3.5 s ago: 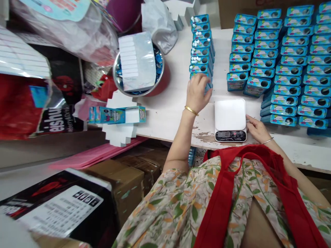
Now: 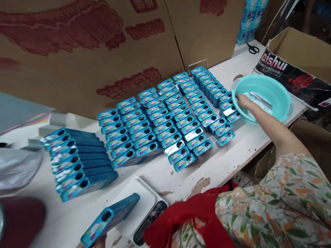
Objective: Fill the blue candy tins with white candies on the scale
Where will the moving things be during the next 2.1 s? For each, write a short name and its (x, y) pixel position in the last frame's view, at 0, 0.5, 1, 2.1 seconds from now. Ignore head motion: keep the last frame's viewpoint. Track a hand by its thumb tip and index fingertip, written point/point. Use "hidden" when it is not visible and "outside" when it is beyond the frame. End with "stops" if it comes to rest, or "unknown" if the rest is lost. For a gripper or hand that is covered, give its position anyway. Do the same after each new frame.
right hand: (235, 105)/(235, 100) (249, 95)/(250, 96) unknown

